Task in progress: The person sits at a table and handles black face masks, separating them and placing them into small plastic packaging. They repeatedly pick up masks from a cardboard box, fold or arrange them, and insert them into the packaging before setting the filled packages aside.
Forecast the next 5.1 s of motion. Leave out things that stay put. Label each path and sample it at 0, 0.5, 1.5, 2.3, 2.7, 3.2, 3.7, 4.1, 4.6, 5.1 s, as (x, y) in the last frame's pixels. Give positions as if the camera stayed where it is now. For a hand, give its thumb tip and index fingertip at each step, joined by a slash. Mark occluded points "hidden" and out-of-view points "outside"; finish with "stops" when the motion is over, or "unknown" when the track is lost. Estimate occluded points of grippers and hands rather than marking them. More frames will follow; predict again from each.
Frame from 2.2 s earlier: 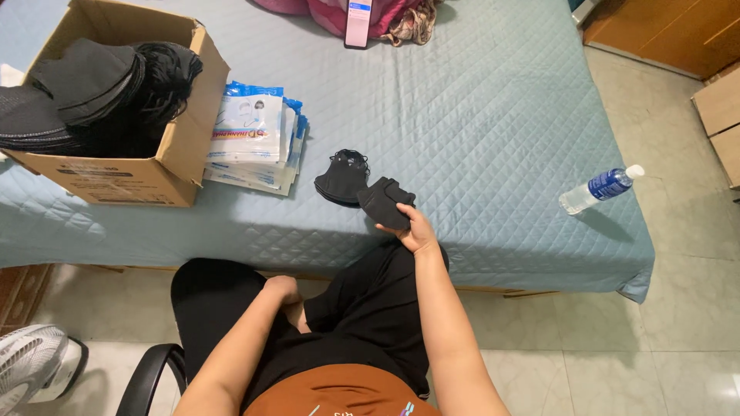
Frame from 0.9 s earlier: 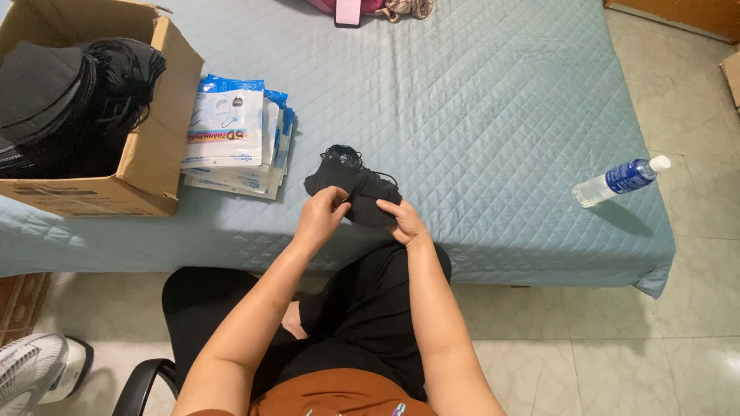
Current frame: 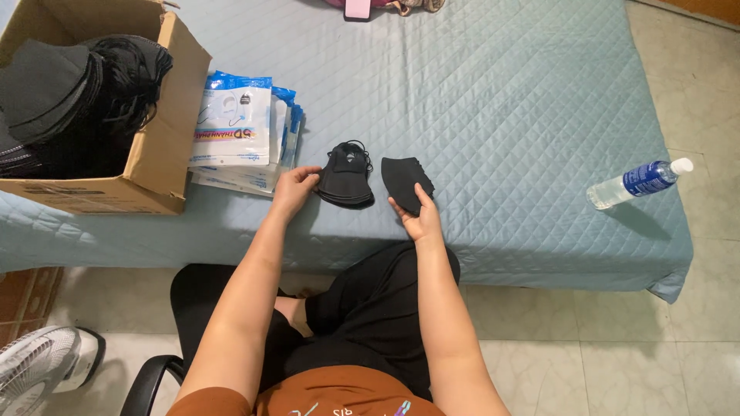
bunch of black face masks: (405, 185) (386, 188) (373, 199) (372, 200) (374, 199) (372, 201) (392, 189) (377, 199) (384, 196) (403, 185)
black face mask: hidden hidden hidden hidden hidden hidden hidden hidden (366, 197) (343, 186)
left hand: (316, 176)/(320, 168) (328, 186)/(318, 167) (344, 213)/(338, 176) (346, 214)/(339, 179) (344, 213)/(338, 178) (343, 213)/(337, 178) (346, 218)/(336, 177) (345, 198)/(335, 173) (343, 195)/(343, 186) (323, 179)/(323, 169)
right hand: (416, 181)/(409, 185) (395, 187)/(388, 185) (380, 198)/(376, 191) (379, 198)/(376, 192) (381, 197)/(377, 192) (380, 199)/(375, 194) (405, 188)/(397, 187) (385, 199)/(378, 193) (391, 193)/(388, 187) (411, 184)/(407, 182)

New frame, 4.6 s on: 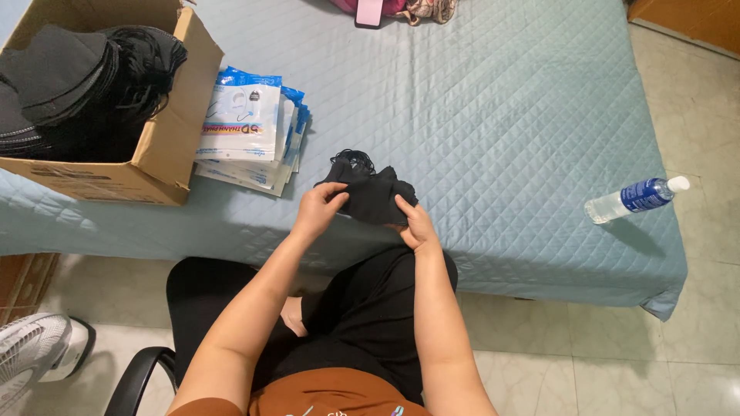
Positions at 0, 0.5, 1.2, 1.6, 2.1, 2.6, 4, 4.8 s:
bunch of black face masks: (387, 199) (407, 189) (394, 194) (375, 203) (380, 200) (381, 198) (405, 190) (398, 190)
black face mask: (370, 198) (348, 186) (346, 184) (346, 184) (346, 184) (346, 184) hidden hidden
black face mask: hidden hidden hidden hidden hidden (379, 198) (347, 187) (347, 188)
left hand: (347, 195)/(347, 187) (328, 178)/(328, 169) (324, 183)/(317, 171) (351, 217)/(344, 178) (350, 214)/(342, 176) (350, 200)/(342, 176) (321, 186)/(321, 174) (321, 187)/(324, 178)
right hand: (395, 196)/(391, 190) (415, 188)/(411, 186) (402, 193)/(398, 190) (385, 201)/(380, 194) (389, 199)/(384, 194) (398, 192)/(382, 192) (419, 185)/(409, 187) (416, 188)/(403, 189)

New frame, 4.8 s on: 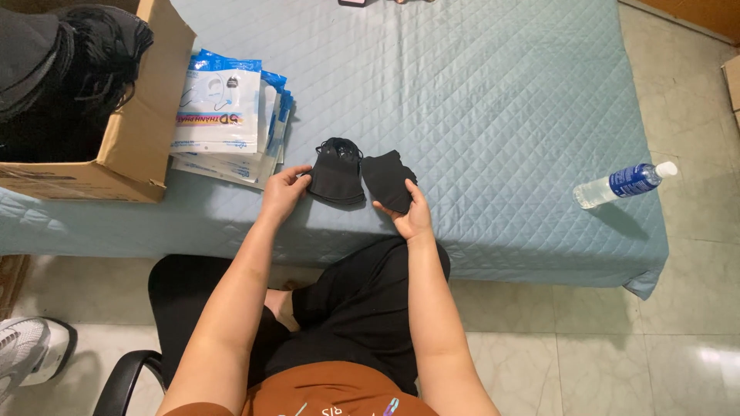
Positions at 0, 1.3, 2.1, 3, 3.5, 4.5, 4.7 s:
bunch of black face masks: (388, 180) (378, 193) (393, 179) (384, 183) (379, 184) (391, 182) (398, 177)
black face mask: hidden (371, 202) (328, 176) (336, 181) (349, 178) stops
black face mask: hidden hidden hidden hidden hidden (356, 183) (344, 153)
left hand: (308, 178)/(311, 168) (335, 198)/(336, 189) (309, 176)/(308, 165) (311, 179)/(311, 165) (327, 182)/(327, 164) (328, 181)/(330, 172) (315, 158)/(314, 147)
right hand: (407, 178)/(393, 179) (385, 185)/(381, 178) (403, 178)/(399, 175) (401, 178)/(389, 180) (387, 186)/(382, 182) (396, 180)/(391, 176) (405, 177)/(402, 174)

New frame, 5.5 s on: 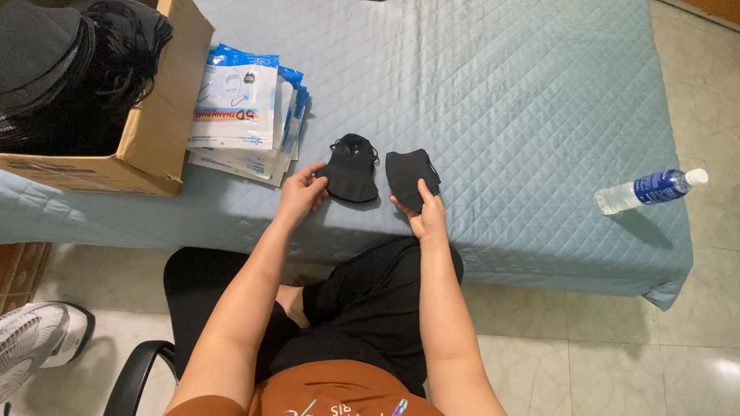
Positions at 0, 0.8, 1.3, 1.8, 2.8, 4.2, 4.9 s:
bunch of black face masks: (410, 178) (393, 185) (387, 187) (388, 195) (406, 179) (408, 176) (380, 194)
black face mask: hidden hidden hidden (382, 196) (350, 174) (358, 181) (358, 181)
left hand: (324, 179)/(325, 165) (330, 182)/(335, 166) (359, 191)/(354, 170) (359, 192)/(353, 189) (329, 170)/(327, 157) (328, 173)/(318, 156) (348, 205)/(335, 156)
right hand: (418, 177)/(415, 176) (409, 179)/(396, 177) (400, 183)/(392, 177) (394, 187)/(389, 183) (421, 176)/(416, 176) (424, 175)/(419, 176) (391, 188)/(387, 185)

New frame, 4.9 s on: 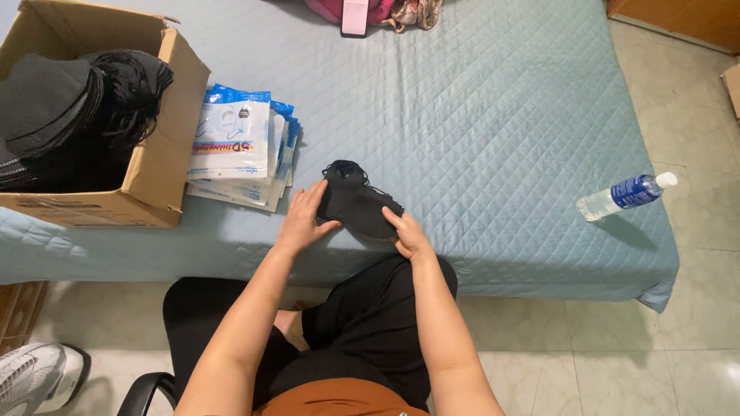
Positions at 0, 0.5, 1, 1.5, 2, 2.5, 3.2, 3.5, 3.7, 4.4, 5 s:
bunch of black face masks: (372, 214) (372, 216) (371, 217) (385, 206) (383, 203) (380, 208) (400, 194) (399, 196) (399, 195) (404, 193) (385, 207)
black face mask: hidden hidden hidden hidden hidden (380, 207) (350, 186) (344, 200) stops
left hand: (341, 226)/(326, 180) (341, 224)/(327, 181) (341, 224)/(328, 182) (340, 226)/(328, 184) (333, 208)/(324, 183) (349, 209)/(347, 190) (320, 182)/(321, 172) (316, 196)/(317, 185) (314, 196)/(318, 188) (314, 192)/(315, 182) (343, 224)/(333, 188)
right hand: (382, 207)/(378, 204) (381, 210)/(377, 206) (380, 211)/(376, 207) (397, 202)/(391, 198) (399, 200)/(387, 198) (388, 207)/(385, 199) (423, 191)/(409, 192) (421, 191)/(407, 192) (420, 191)/(406, 192) (427, 190)/(411, 192) (399, 198)/(390, 198)

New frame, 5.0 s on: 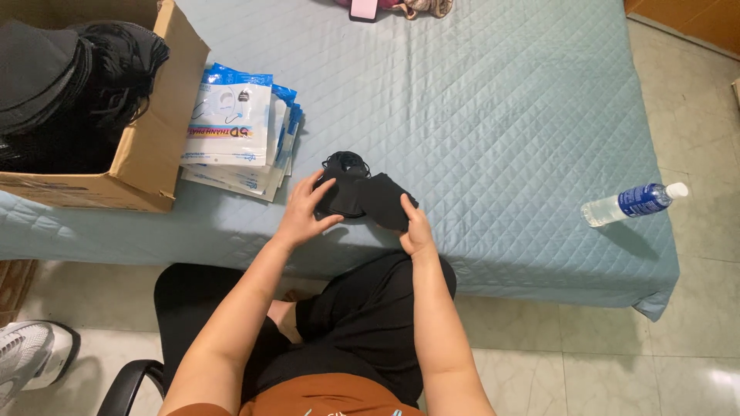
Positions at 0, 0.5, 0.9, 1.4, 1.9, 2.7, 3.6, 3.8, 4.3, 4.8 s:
bunch of black face masks: (386, 201) (374, 209) (375, 208) (382, 201) (380, 203) (405, 192) (402, 192) (402, 192) (401, 193) (391, 196)
black face mask: hidden hidden hidden hidden (377, 202) (356, 166) (341, 189) (349, 191) stops
left hand: (343, 217)/(334, 179) (343, 219)/(335, 182) (341, 219)/(338, 186) (340, 203)/(330, 174) (354, 204)/(345, 191) (322, 168)/(323, 155) (315, 192)/(316, 175) (314, 193)/(311, 175) (364, 203)/(355, 173) (357, 191)/(350, 166)
right hand: (401, 193)/(392, 192) (384, 200)/(378, 202) (388, 200)/(380, 201) (401, 193)/(388, 195) (386, 200)/(381, 194) (417, 190)/(412, 191) (416, 191)/(412, 190) (415, 192)/(411, 191) (416, 192)/(409, 192) (413, 191)/(396, 189)

